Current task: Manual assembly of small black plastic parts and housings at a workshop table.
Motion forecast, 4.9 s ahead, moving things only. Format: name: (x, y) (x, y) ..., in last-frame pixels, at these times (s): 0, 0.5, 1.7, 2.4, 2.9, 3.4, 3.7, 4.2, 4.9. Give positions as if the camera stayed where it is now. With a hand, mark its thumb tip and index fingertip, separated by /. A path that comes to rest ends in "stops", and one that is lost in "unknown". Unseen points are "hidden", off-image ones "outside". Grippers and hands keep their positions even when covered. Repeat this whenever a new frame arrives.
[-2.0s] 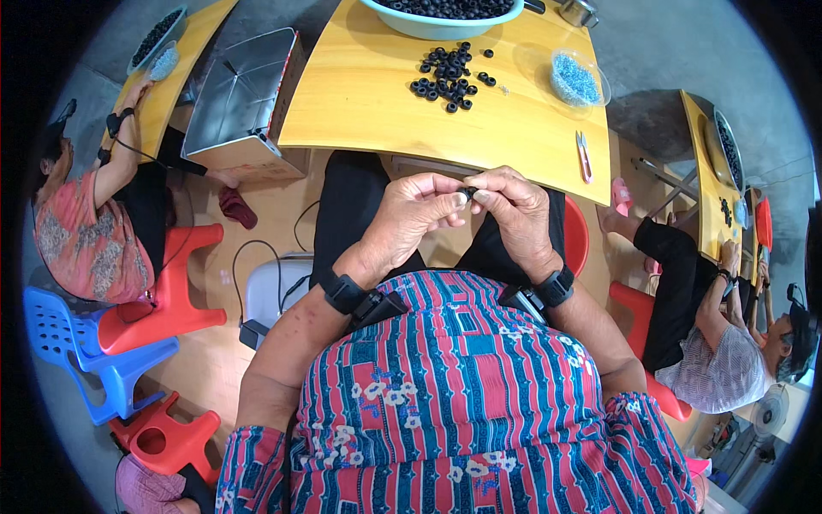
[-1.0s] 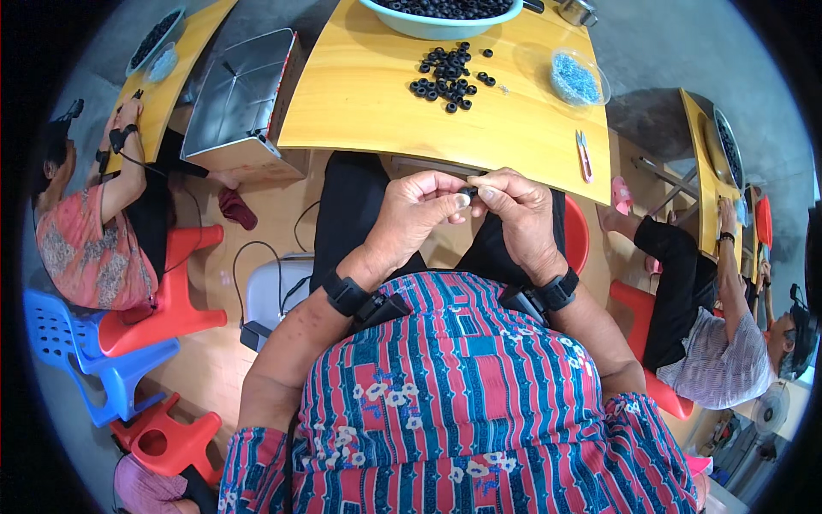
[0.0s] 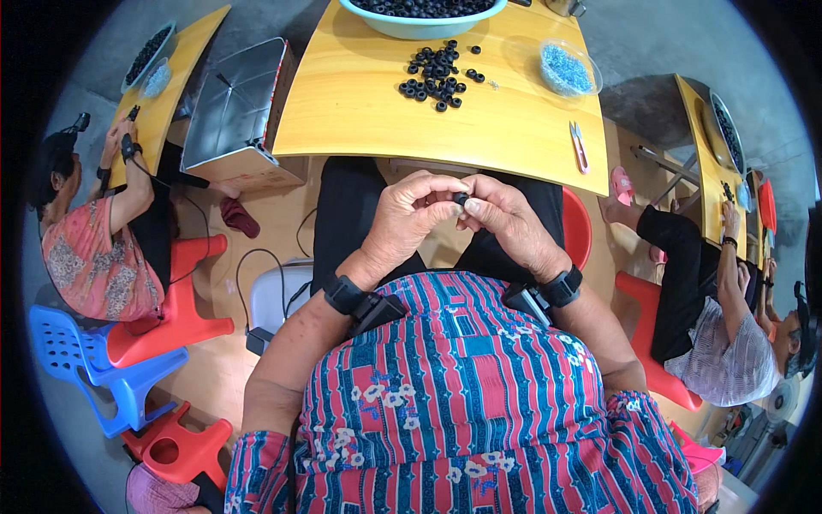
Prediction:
black plastic ring housing: (456, 103) (456, 103) (456, 103) (456, 103) (464, 114) (455, 165) (457, 157) stops
left hand: (457, 210)/(462, 187) (472, 212)/(470, 174) (444, 210)/(456, 188) (438, 173)/(441, 168) (445, 185)/(448, 178) (451, 181)/(456, 176) (454, 177)/(454, 172) (461, 187)/(460, 181) (459, 188)/(459, 182)
right hand: (464, 203)/(455, 205) (463, 205)/(458, 188) (570, 232)/(573, 229) (480, 132)/(479, 115) (467, 137)/(471, 123) (465, 188)/(453, 164) (505, 131)/(508, 124) (520, 113)/(527, 112) (523, 117)/(527, 116)

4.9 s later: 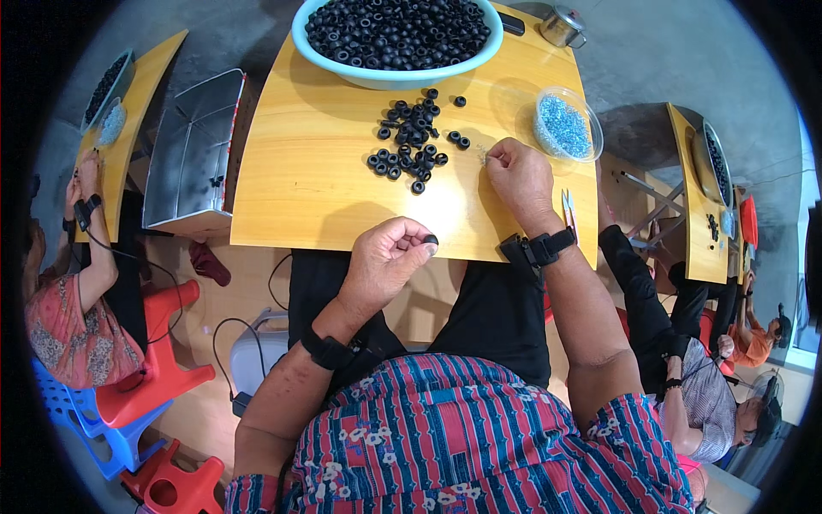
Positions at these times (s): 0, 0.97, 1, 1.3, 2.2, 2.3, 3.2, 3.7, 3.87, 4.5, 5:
black plastic ring housing: (430, 240) (429, 239) (429, 239) (429, 239) (435, 234) (446, 225) (465, 191) (455, 200) (452, 220) (430, 248) (425, 247)
tiny translucent insert: (485, 157) (487, 164) (486, 164) (488, 163) (483, 165) (480, 167) (458, 177) (460, 186) (454, 200) (425, 227) hidden
right hand: (493, 161)/(497, 158) (498, 169)/(497, 171) (499, 169)/(497, 172) (499, 166)/(501, 165) (495, 165)/(494, 162) (488, 175)/(488, 169) (471, 180)/(470, 179) (474, 185)/(471, 186) (468, 198)/(466, 195) (436, 238)/(437, 227) (434, 251)/(421, 229)

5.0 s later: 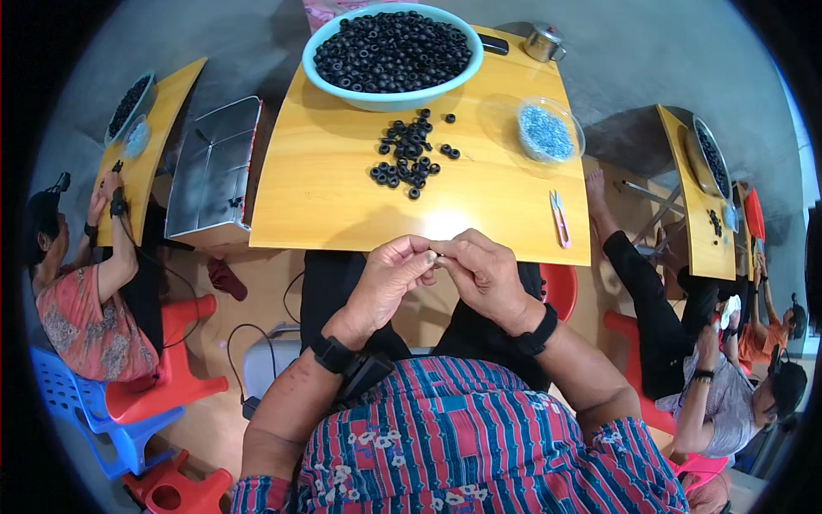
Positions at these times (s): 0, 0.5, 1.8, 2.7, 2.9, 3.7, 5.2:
black plastic ring housing: (435, 257) (436, 242) (433, 279) (433, 293) (430, 289) (426, 280) (423, 287)
small black plastic cap: hidden hidden (457, 255) (440, 289) (437, 285) (428, 277) (426, 285)
left hand: (429, 252)/(435, 250) (433, 250)/(438, 242) (431, 287)/(436, 277) (434, 304)/(434, 289) (432, 300)/(432, 288) (427, 289)/(425, 281) (422, 295)/(420, 289)
right hand: (447, 267)/(433, 246) (453, 155)/(447, 147) (463, 257)/(449, 243) (449, 286)/(440, 274) (446, 282)/(439, 270) (435, 275)/(429, 270) (437, 278)/(424, 271)

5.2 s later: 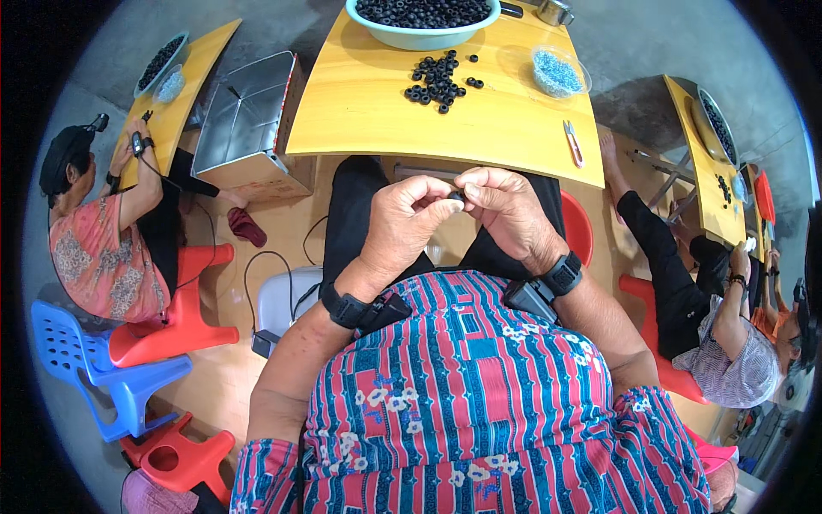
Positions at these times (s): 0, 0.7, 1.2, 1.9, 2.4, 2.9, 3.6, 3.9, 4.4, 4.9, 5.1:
left hand: (456, 203)/(454, 199) (455, 203)/(452, 194) (454, 203)/(458, 184) (474, 215)/(471, 175) (463, 207)/(468, 180) (464, 208)/(468, 190) (459, 207)/(462, 189) (470, 201)/(470, 177) stops
right hand: (469, 187)/(457, 183) (474, 186)/(459, 180) (473, 184)/(451, 192) (469, 207)/(463, 187) (479, 203)/(463, 196) (482, 197)/(464, 206) (471, 191)/(457, 201) (462, 201)/(453, 197) (464, 207)/(460, 194) stops

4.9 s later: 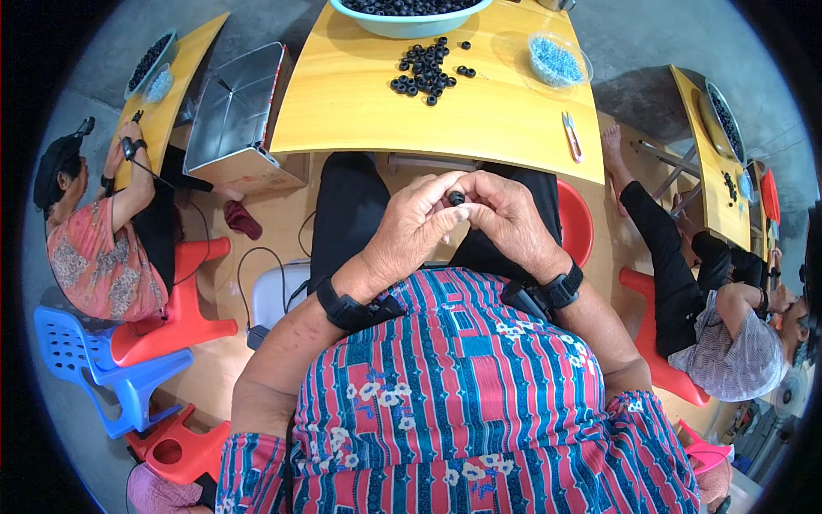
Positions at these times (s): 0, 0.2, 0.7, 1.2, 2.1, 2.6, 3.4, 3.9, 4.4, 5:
black plastic ring housing: (456, 198) (458, 197) (459, 199) (585, 203) hidden hidden hidden hidden hidden hidden
small black plastic cap: (456, 198) (458, 197) (459, 199) (585, 203) hidden hidden hidden hidden hidden hidden
black plastic ring housing: (470, 72) (470, 72) (470, 72) (470, 72) (470, 72) (472, 82) (456, 158) (452, 163) stops
left hand: (463, 210)/(466, 178) (463, 208)/(470, 176) (464, 212)/(468, 178) (439, 201)/(452, 171) (457, 206)/(468, 188) (453, 209)/(465, 187) (443, 180)/(455, 172) (440, 184)/(444, 188) (445, 197)/(450, 194) (446, 189)/(451, 188)
right hand: (457, 212)/(457, 195) (458, 208)/(457, 190) (456, 211)/(453, 191) (585, 208)/(581, 202) (493, 107)/(495, 91) (477, 105)/(483, 93) (458, 187)/(449, 166) (469, 169)/(462, 158) (540, 111)/(541, 111) (514, 136)/(514, 134)

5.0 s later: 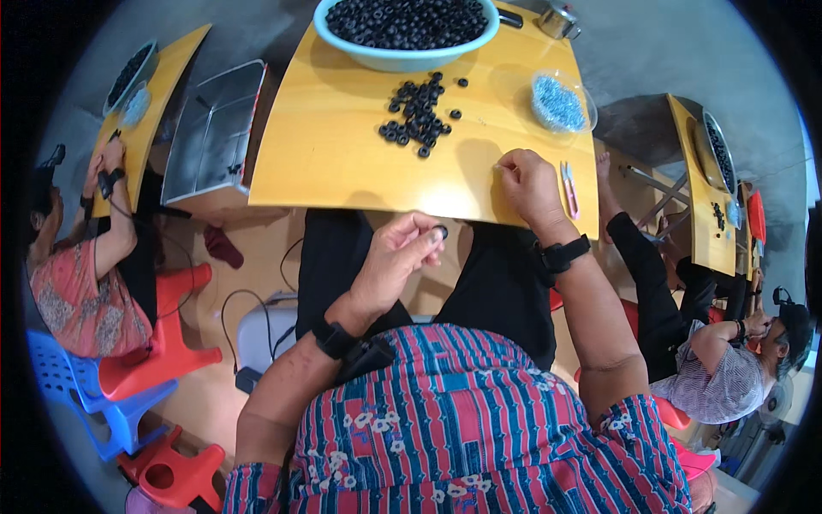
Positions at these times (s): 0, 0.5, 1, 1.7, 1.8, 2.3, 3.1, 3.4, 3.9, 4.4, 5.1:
black plastic ring housing: (441, 231) (436, 255) (433, 271) (425, 249) (423, 239) (420, 209) (418, 207) (401, 193) (399, 220) (393, 243) (405, 251)
tiny translucent insert: (496, 167) (445, 229) (444, 237) hidden hidden hidden hidden hidden hidden hidden hidden
small black plastic cap: hidden hidden hidden hidden hidden hidden hidden (449, 129) (437, 165) (422, 212) (433, 218)
left hand: (434, 235)/(438, 233) (433, 236)/(438, 233) (440, 247)/(441, 239) (431, 237)/(441, 235) (432, 235)/(441, 233) (434, 233)/(441, 228) (435, 238)/(442, 233) (416, 220)/(425, 213) (417, 227)/(421, 209) (408, 232)/(418, 219) (422, 239)/(429, 230)
right hand: (506, 170)/(506, 167) (454, 231)/(451, 223) (455, 241)/(449, 230) (447, 247)/(445, 234) (445, 246)/(438, 228) (466, 123)/(457, 115) (455, 122)/(453, 117) (463, 134)/(458, 123) (437, 208)/(432, 197) (425, 223)/(419, 209) (440, 219)/(427, 212)

